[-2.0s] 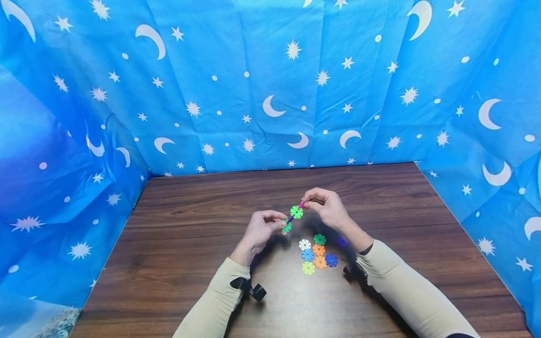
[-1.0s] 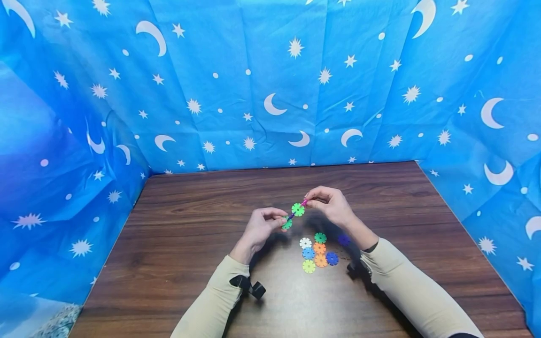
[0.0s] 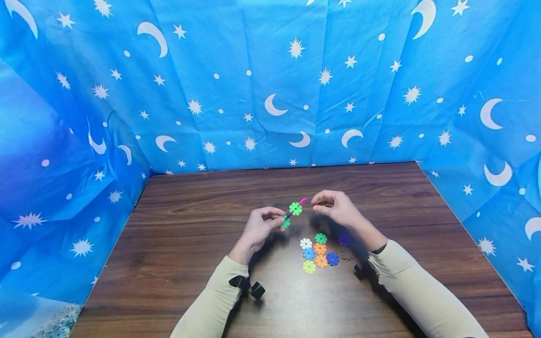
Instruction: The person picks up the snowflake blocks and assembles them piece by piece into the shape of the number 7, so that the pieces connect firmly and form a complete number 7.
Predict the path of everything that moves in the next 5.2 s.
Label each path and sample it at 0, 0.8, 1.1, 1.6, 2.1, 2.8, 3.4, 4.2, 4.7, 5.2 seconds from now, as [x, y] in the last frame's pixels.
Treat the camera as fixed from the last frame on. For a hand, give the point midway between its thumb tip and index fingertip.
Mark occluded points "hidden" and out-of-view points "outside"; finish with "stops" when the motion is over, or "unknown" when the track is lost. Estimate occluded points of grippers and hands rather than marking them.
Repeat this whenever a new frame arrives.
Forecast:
chain of green and purple snowflake blocks: [292, 213] [290, 213] [287, 212] [287, 214] [285, 215] [285, 223] [286, 226] stops
pink snowflake block: [303, 201] [298, 199] [286, 196] [288, 197] [280, 199] [282, 205] [283, 209] stops
green snowflake block: [321, 238] [321, 238] [321, 238] [321, 238] [319, 237] [320, 239] [320, 239] [318, 233] [312, 221] [307, 213]
left hand: [288, 217] [288, 218] [289, 219] [289, 211] [288, 209] [287, 203] [288, 209] stops
right hand: [316, 206] [318, 222] [320, 226] [321, 229] [322, 236] [324, 239] [324, 236] [320, 230] [315, 218] [309, 209]

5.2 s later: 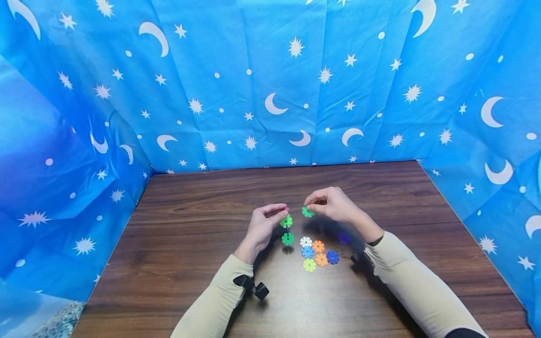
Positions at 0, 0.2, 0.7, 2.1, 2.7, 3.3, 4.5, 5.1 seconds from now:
green snowflake block: [308, 211] [303, 208] [294, 202] [291, 206] [290, 207] [288, 207] [284, 205] [285, 204]
right hand: [310, 207] [306, 204] [297, 197] [294, 202] [294, 203] [294, 202] [319, 221] [338, 231]

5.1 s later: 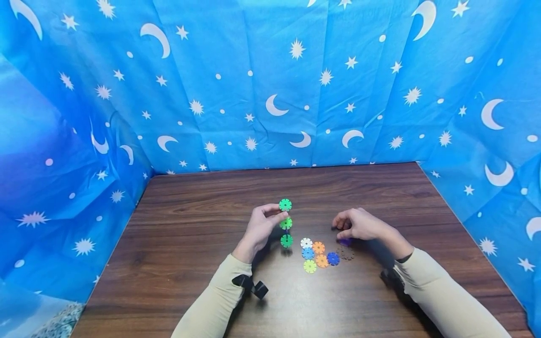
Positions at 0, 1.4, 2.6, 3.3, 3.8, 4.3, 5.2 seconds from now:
purple snowflake block: [345, 240] [334, 233] [302, 200] [288, 194] [286, 196] [286, 198] [287, 201]
right hand: [338, 232] [338, 230] [306, 197] [293, 191] [291, 194] [291, 197] [292, 200]

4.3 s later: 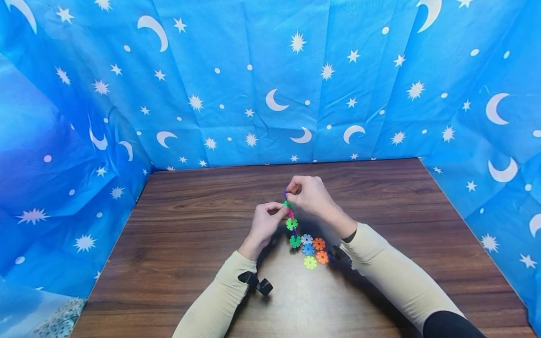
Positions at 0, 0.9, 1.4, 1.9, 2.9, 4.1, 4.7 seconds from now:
right hand: [291, 194] [293, 196] [298, 196] [298, 194] [307, 193] [325, 225] [335, 253]

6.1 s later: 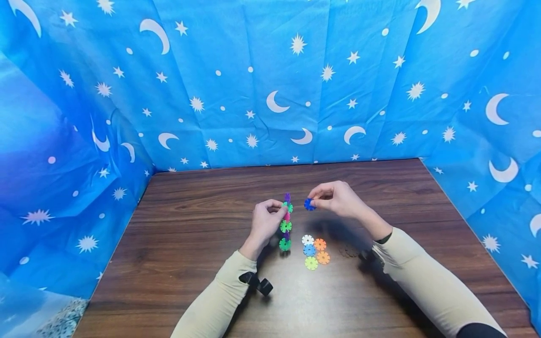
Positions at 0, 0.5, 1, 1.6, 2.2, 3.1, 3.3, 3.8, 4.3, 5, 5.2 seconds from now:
dark blue snowflake block: [309, 204] [302, 193] [297, 188] [292, 189] stops
right hand: [313, 201] [306, 189] [302, 184] [297, 184] [298, 186] [297, 189] [298, 190] [299, 189] [300, 189] [315, 195] [321, 201]

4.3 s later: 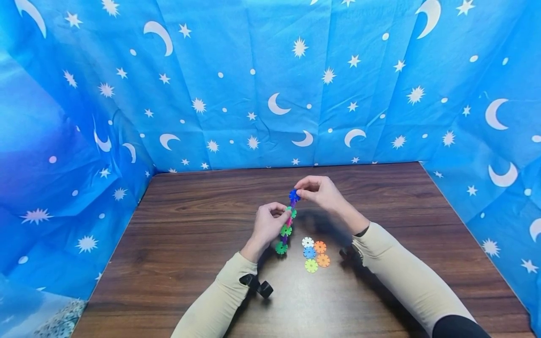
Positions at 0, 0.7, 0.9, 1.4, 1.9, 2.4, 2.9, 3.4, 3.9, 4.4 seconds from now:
brown snowflake block: [347, 253] [347, 253] [347, 253] [347, 253] [347, 253] [347, 253] [346, 252] [346, 253] [345, 251] [329, 220]
right hand: [301, 190] [316, 197] [322, 203] [338, 227] [341, 240] [343, 245] [348, 248] [351, 252] [350, 249] [331, 218]

